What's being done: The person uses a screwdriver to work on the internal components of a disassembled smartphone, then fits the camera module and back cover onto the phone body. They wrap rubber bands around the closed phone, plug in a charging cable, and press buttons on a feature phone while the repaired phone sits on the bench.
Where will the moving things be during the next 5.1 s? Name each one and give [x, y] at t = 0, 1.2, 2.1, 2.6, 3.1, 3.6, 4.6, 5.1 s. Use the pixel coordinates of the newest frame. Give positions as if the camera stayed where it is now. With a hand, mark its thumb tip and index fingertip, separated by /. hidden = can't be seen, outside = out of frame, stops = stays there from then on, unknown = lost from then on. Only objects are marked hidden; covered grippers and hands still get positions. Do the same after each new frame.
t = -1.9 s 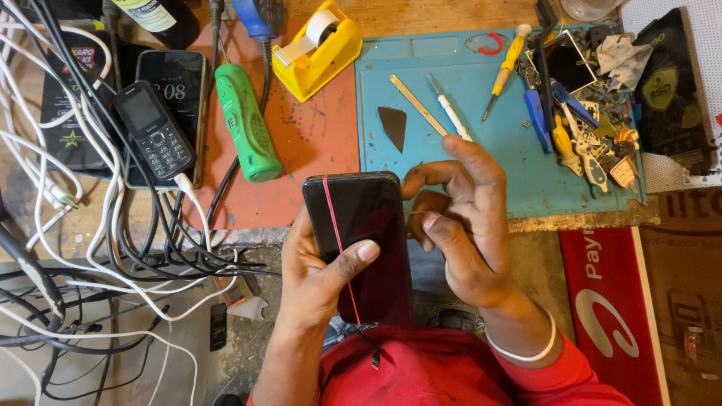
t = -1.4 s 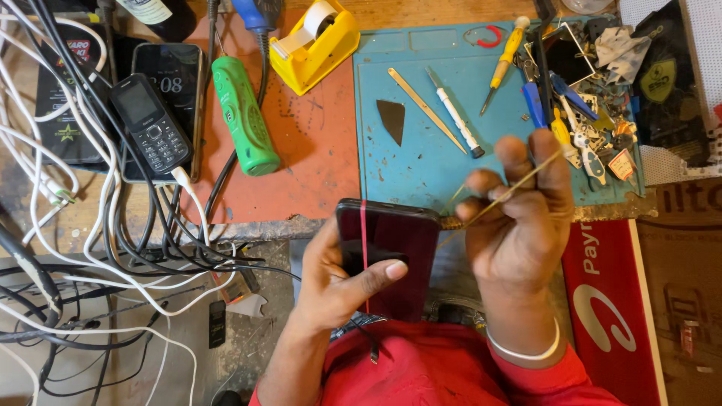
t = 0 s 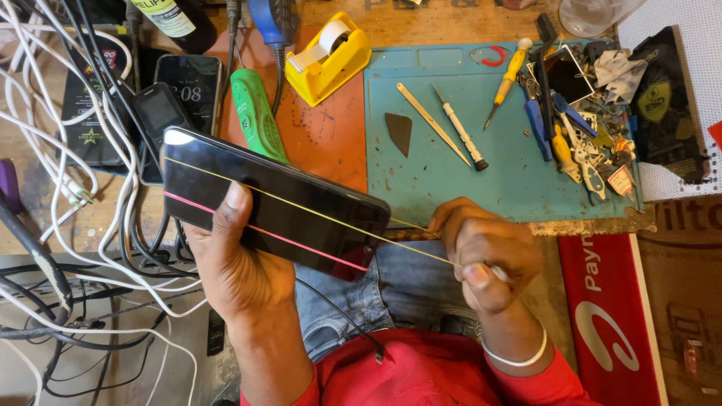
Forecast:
black smartphone: [274, 203] [379, 216] [408, 290] [417, 294] [424, 311] [419, 309] [353, 166] [345, 176]
yellow rubber band: [316, 214] [419, 217] [460, 278] [436, 294] [442, 314] [435, 324] [339, 177] [329, 188]
left hand: [240, 193]/[207, 161] [400, 240]/[389, 191] [399, 313]/[436, 263] [424, 316]/[423, 216] [439, 301]/[427, 206] [433, 301]/[411, 192] [310, 171]/[325, 135] [290, 178]/[354, 133]
right hand: [489, 270]/[476, 276] [426, 262]/[410, 202] [447, 304]/[437, 237] [474, 261]/[461, 222] [504, 223]/[473, 191] [433, 239]/[423, 199] [413, 239]/[422, 185] [402, 249]/[417, 208]

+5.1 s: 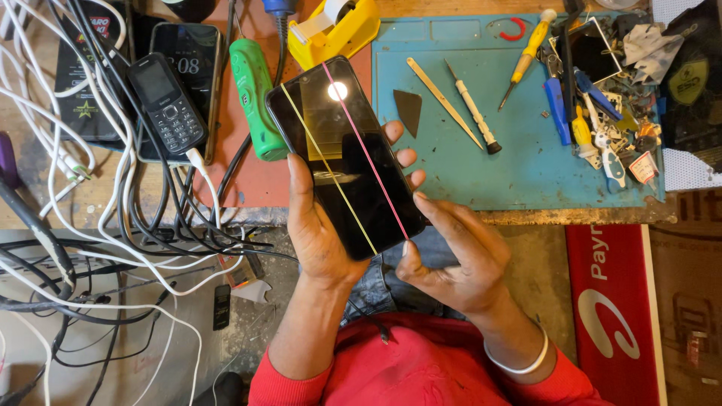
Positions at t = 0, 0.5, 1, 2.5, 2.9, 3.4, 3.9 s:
black smartphone: [346, 158] [336, 152] [361, 195] [330, 133] [340, 133] stops
yellow rubber band: [329, 170] [318, 165] [345, 200] [316, 140] stops
yellow screwdriver: [528, 55] [528, 55] [528, 55] [528, 55] [472, 33] [439, 55] [439, 55]
dark metal ruler: [566, 70] [566, 70] [566, 70] [566, 70] [516, 38] [505, 48] [505, 48]
small LCD screen: [592, 52] [592, 52] [592, 52] [592, 52] [553, 37] [540, 54] [540, 54]
cutters with blue and yellow handles: [569, 114] [569, 114] [569, 114] [569, 114] [511, 85] [500, 102] [500, 102]
blue tweezers: [598, 95] [598, 95] [598, 95] [598, 95] [518, 71] [520, 92] [520, 92]
left hand: [286, 159]/[358, 111] [266, 161]/[343, 112] [300, 186]/[394, 157] [275, 122]/[350, 100] [286, 123]/[353, 94] stops
right hand: [406, 238]/[424, 194] [407, 235]/[427, 189] [462, 198]/[465, 148] [573, 92]/[631, 67] [509, 97]/[548, 64] [648, 81]/[657, 62] [595, 38]/[593, 29]

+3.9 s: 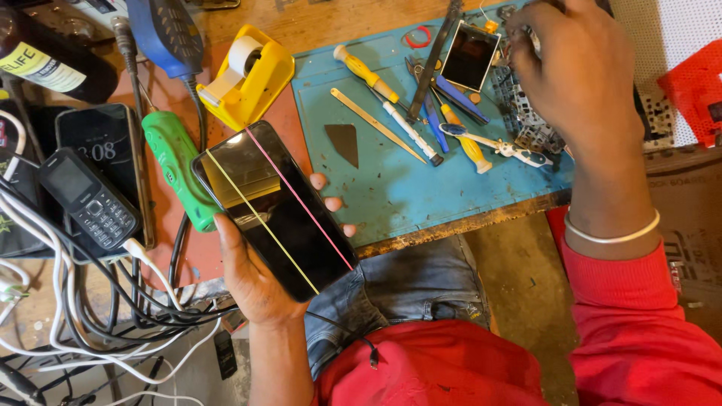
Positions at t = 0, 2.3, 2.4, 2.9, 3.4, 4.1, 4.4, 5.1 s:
black smartphone: [275, 211] [256, 239] [254, 247] [345, 308] [266, 322] [298, 315] [451, 381] [292, 306]
yellow rubber band: [262, 222] [246, 253] [243, 261] [329, 313] [249, 341] [283, 329] [453, 379] [281, 331]
red rubber band: hidden hidden [393, 36] [330, 285] [383, 190] [344, 298] [409, 352] [326, 257]
left hand: [211, 222]/[284, 167] [192, 251]/[265, 186] [187, 258]/[268, 194] [276, 267]/[377, 252] [156, 324]/[300, 277] [230, 315]/[351, 267] outside/[450, 328] [214, 358]/[323, 245]
right hand: [517, 47]/[513, 38] [425, 0]/outside [408, 24]/[400, 23] [362, 317]/[287, 237] [694, 75]/[600, 90] [495, 310]/[342, 131] [380, 316]/[351, 287] [443, 208]/[369, 132]

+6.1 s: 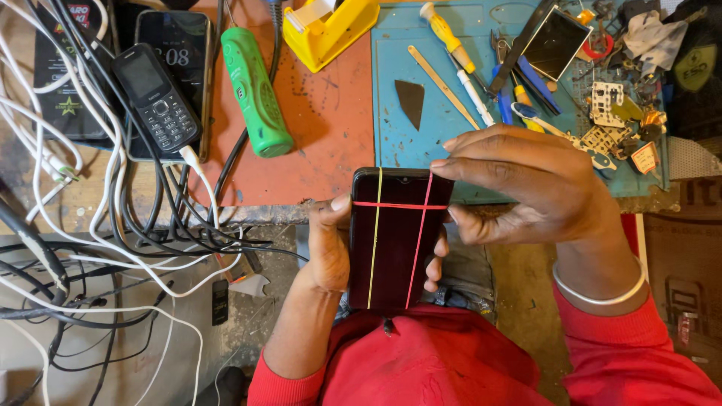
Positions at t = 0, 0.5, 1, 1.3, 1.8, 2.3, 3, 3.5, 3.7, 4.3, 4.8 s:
black smartphone: [396, 239] [399, 233] [392, 225] [387, 221] [427, 254] [425, 249] [422, 242] [402, 235] [401, 235] [324, 168] [328, 172]
yellow rubber band: [375, 239] [379, 233] [374, 228] [371, 225] [409, 256] [407, 248] [405, 242] [381, 238] [381, 237] [311, 189] [317, 193]
red rubber band: [400, 206] [402, 195] [391, 185] [386, 182] [442, 219] [438, 211] [431, 202] [401, 194] [399, 192] [263, 139] [265, 145]
left hand: [337, 190]/[434, 208] [339, 196]/[440, 208] [333, 193]/[430, 197] [321, 177]/[421, 179] [384, 195]/[469, 230] [377, 189]/[467, 223] [369, 180]/[461, 216] [335, 180]/[446, 205] [336, 178]/[446, 203] [225, 182]/[313, 125] [233, 194]/[313, 127]
right hand: [453, 198]/[444, 164] [454, 183]/[445, 155] [444, 198]/[474, 133] [441, 198]/[484, 123] [492, 202]/[438, 122] [493, 183]/[466, 116] [487, 148]/[482, 124] [456, 181]/[480, 147] [451, 178]/[469, 145] [391, 262]/[456, 213] [393, 260]/[464, 200]

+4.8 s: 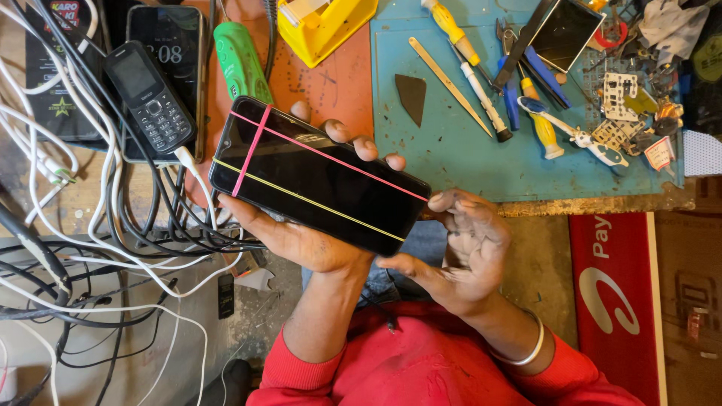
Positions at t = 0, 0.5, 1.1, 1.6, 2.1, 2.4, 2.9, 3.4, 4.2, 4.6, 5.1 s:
black smartphone: [319, 177] [318, 167] [320, 159] [402, 149] [356, 132] [357, 132] [345, 119] [339, 116] [347, 58] [386, 60] outside
yellow rubber band: [308, 200] [308, 191] [317, 181] [421, 153] [374, 136] [373, 135] [362, 121] [356, 118] [372, 63] [409, 79] outside
red rubber band: [252, 151] [249, 146] [247, 152] [405, 226] [366, 210] [355, 209] [343, 193] [341, 188] [347, 136] [348, 143] [305, 75]
red rubber band: hidden hidden hidden hidden hidden hidden hidden hidden outside outside [503, 22]
left hand: [220, 203]/[302, 131] [223, 198]/[296, 124] [223, 213]/[277, 108] [386, 176]/[385, 139] [353, 138]/[350, 103] [351, 132]/[351, 101] [340, 116]/[339, 84] [331, 104]/[333, 78] [347, 31]/[337, 17] [410, 53]/[383, 32] outside
right hand: [390, 267]/[464, 206] [393, 253]/[456, 209] [409, 196]/[434, 127] [456, 69]/[487, 23] outside outside unknown

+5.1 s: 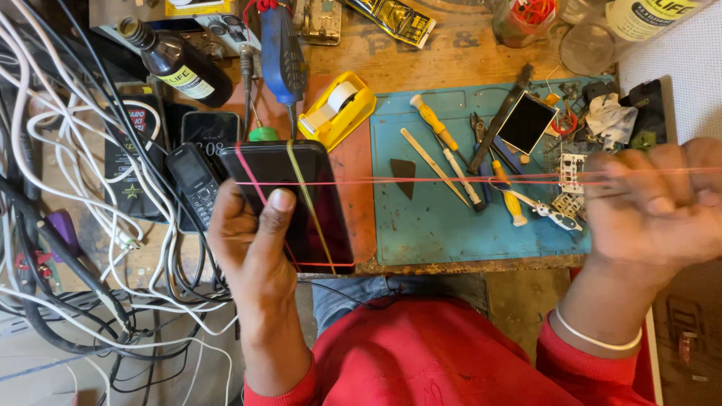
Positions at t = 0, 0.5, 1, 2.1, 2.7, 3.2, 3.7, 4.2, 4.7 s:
black smartphone: [293, 206] [373, 218] [334, 194] [442, 257] [415, 223] [411, 224] [428, 273] [419, 245] [394, 179]
yellow rubber band: [311, 209] [389, 222] [356, 196] [468, 267] [423, 204] [418, 206] [432, 287] [426, 260] [397, 169]
red rubber band: [324, 265] [369, 272] [367, 258] hidden [353, 200] [350, 202] [372, 311] [378, 295] [338, 161]
red rubber band: [451, 179] [448, 218] [452, 184] [466, 252] [476, 241] [479, 245] [468, 261] [451, 222] [451, 202]
left hand: [297, 193]/[283, 173] [382, 224]/[362, 197] [334, 183]/[323, 170] [451, 270]/[424, 155] [439, 254]/[461, 254] [435, 256]/[458, 251] [448, 275]/[419, 198] [431, 242]/[405, 174] [369, 177]/[327, 123]
right hand: [718, 160]/[667, 196] [624, 239]/[520, 125] [696, 194]/[624, 200] [474, 226]/[446, 202] [528, 141]/[486, 147] [532, 153]/[486, 152] [461, 203]/[435, 181] [487, 162]/[472, 150] [440, 212]/[448, 158]

